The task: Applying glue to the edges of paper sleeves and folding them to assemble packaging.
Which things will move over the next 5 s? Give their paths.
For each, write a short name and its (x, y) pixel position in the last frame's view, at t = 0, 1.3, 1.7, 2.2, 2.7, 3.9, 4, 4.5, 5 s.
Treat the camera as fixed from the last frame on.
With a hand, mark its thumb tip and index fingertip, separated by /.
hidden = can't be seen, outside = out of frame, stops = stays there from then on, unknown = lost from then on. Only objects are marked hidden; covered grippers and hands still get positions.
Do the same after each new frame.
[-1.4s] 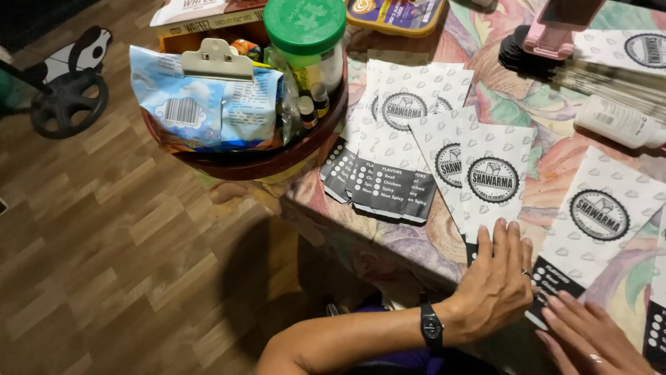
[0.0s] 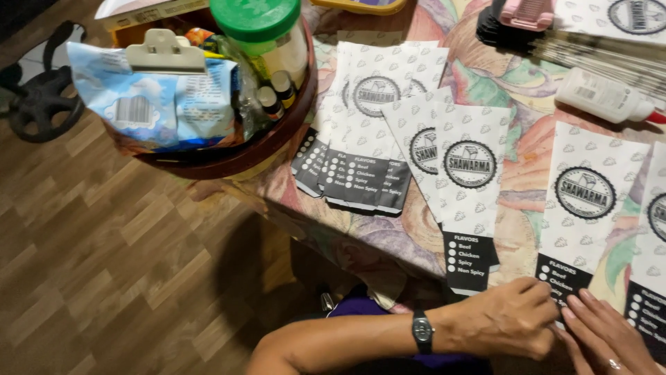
shawarma paper sleeve: (652, 245) (652, 245) (652, 245) outside outside outside stops
shawarma paper sleeve: (579, 214) (576, 216) (575, 215) (632, 231) outside outside stops
shawarma paper sleeve: (470, 190) (470, 190) (470, 190) (470, 190) (470, 190) (470, 190) (470, 190) (517, 209) (547, 213)
shawarma paper sleeve: (427, 167) (427, 167) (427, 167) (427, 167) (427, 167) (427, 167) (427, 167) (462, 180) (466, 183)
left hand: (556, 322)/(529, 332) (533, 319)/(549, 314) (510, 322)/(561, 289) (601, 327)/(625, 307) outside (455, 246)/(485, 214) (431, 217)/(432, 185) (495, 236)/(491, 205) (498, 246)/(505, 201)
right hand: (575, 341)/(565, 310) (571, 329)/(571, 317) (612, 326)/(608, 321) outside outside outside (601, 374)/(629, 341) (520, 323)/(530, 296) (555, 336)/(529, 300)

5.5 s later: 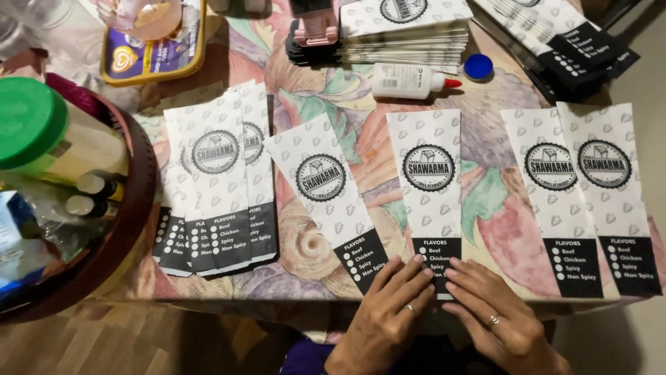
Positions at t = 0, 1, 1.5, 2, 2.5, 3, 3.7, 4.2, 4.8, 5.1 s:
shawarma paper sleeve: (432, 196) (433, 194) (485, 194) (513, 192) stops
shawarma paper sleeve: (332, 200) (332, 200) (332, 200) (332, 200) (392, 196) (397, 197) (394, 197) (449, 194) (466, 194) (466, 194)
left hand: (429, 300)/(434, 289) (419, 304)/(445, 267) (486, 292)/(508, 262) (529, 307)/(540, 267) (422, 275)/(424, 243) (404, 303)/(409, 294) (385, 301)/(413, 267) (441, 314)/(469, 264) (347, 248)/(339, 238) (346, 260)/(339, 255)
right hand: (444, 305)/(448, 287) (474, 290)/(462, 286) (575, 298)/(581, 275) (587, 291)/(586, 275) (468, 307)/(470, 292) (436, 306)/(428, 291) (456, 287)/(444, 288) (515, 292)/(525, 270) (520, 289)/(533, 266) (490, 285)/(499, 261)

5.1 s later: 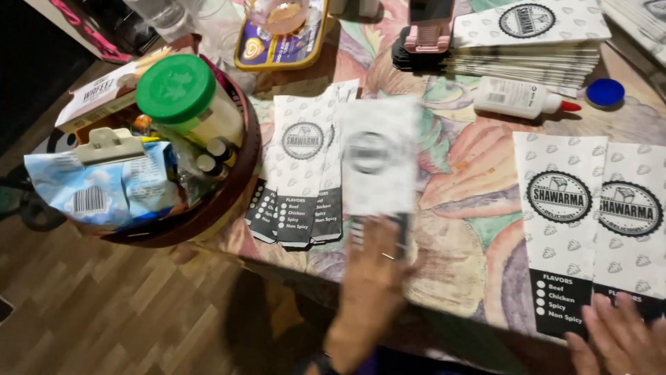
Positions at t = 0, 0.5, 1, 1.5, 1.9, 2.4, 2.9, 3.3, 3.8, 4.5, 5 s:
shawarma paper sleeve: hidden (460, 191) (438, 191) (456, 205) (455, 207) (457, 207) (487, 211) (515, 218) stops
shawarma paper sleeve: (377, 175) (430, 194) (379, 190) (379, 190) (379, 190) (379, 190) (379, 190) (379, 190) (379, 190) (468, 207) (471, 210)
left hand: (416, 265)/(410, 259) (439, 281)/(434, 246) (422, 289)/(429, 260) (439, 308)/(445, 295) (442, 305)/(443, 296) (414, 312)/(443, 292) (457, 308)/(494, 287) (501, 318)/(527, 299) (511, 325)/(516, 293) (482, 290)/(478, 261) (447, 310)/(464, 298)
right hand: (570, 333)/(586, 309) (438, 320)/(444, 280) (432, 314)/(434, 275) (459, 321)/(460, 304) (457, 313)/(459, 302) (462, 306)/(463, 303) (588, 337)/(596, 312) (557, 336)/(568, 311) (562, 331)/(572, 312) (512, 323)/(515, 302) (467, 323)/(472, 305)

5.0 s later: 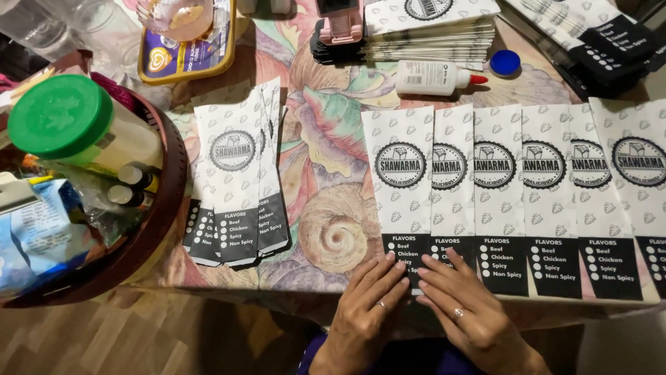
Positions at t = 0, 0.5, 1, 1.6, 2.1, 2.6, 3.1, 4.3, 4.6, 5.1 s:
shawarma paper sleeve: hidden hidden hidden (325, 190) (297, 190) (297, 192) (297, 192) (312, 192) stops
left hand: (396, 296)/(410, 280) (400, 285)/(404, 278) (314, 235)/(272, 203) (383, 285)/(368, 245) (322, 251)/(315, 222) (352, 296)/(353, 280) (353, 285)/(349, 281) (341, 295)/(315, 256) (315, 293)/(310, 267) (298, 291)/(300, 277)
right hand: (418, 303)/(418, 285) (422, 288)/(423, 290) (421, 289)/(418, 280) (423, 291)/(416, 278) (364, 303)/(349, 276) (362, 298)/(365, 281) (366, 289)/(369, 288) (381, 293)/(363, 276) (331, 298)/(323, 277) (316, 289)/(316, 282)

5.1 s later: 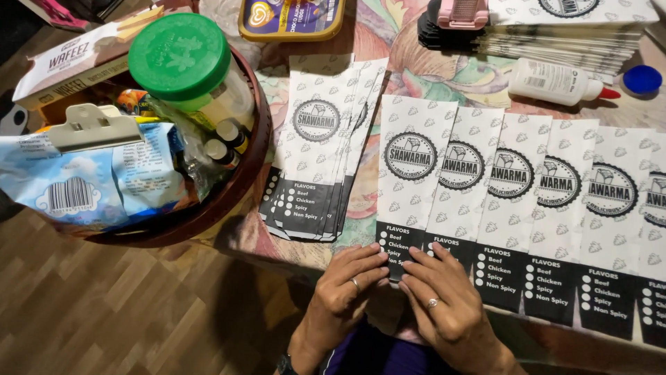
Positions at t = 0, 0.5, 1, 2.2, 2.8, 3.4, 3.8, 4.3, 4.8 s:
shawarma paper sleeve: hidden hidden hidden hidden hidden (317, 134) (323, 137) (356, 165) (354, 171)
left hand: (384, 284)/(389, 270) (367, 274)/(389, 264) (386, 268)/(389, 261) (417, 283)/(399, 260) (351, 196)/(280, 149) (305, 174)/(297, 169) (312, 174)/(305, 171) (358, 239)/(358, 204) (347, 253)/(340, 229)
right hand: (401, 286)/(405, 279) (408, 278)/(408, 280) (420, 281)/(407, 276) (495, 297)/(500, 299) (497, 300)/(498, 301) (493, 294)/(498, 289) (494, 299)/(489, 284) (499, 295)/(500, 285) (417, 291)/(415, 279)

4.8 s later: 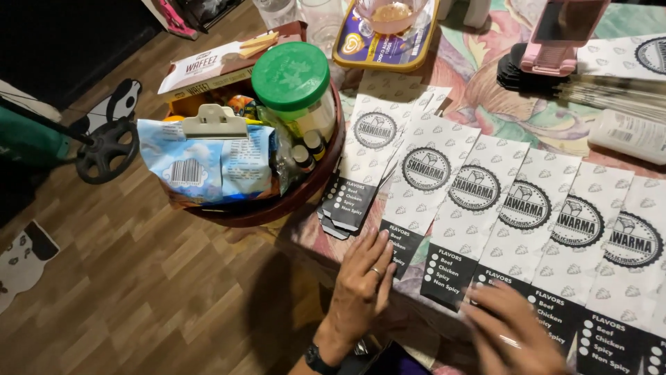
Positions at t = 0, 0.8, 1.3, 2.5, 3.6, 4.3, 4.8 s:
shawarma paper sleeve: (416, 193) (415, 198) (418, 198) (440, 176) stops
white glue bottle with red tip: (632, 136) (632, 136) (632, 136) outside outside outside outside
left hand: (395, 267)/(393, 244) (383, 281)/(386, 272) (360, 285)/(387, 264) outside outside outside outside
right hand: (460, 317)/(461, 304) (394, 288)/(398, 283) (408, 285)/(399, 279) outside outside outside outside

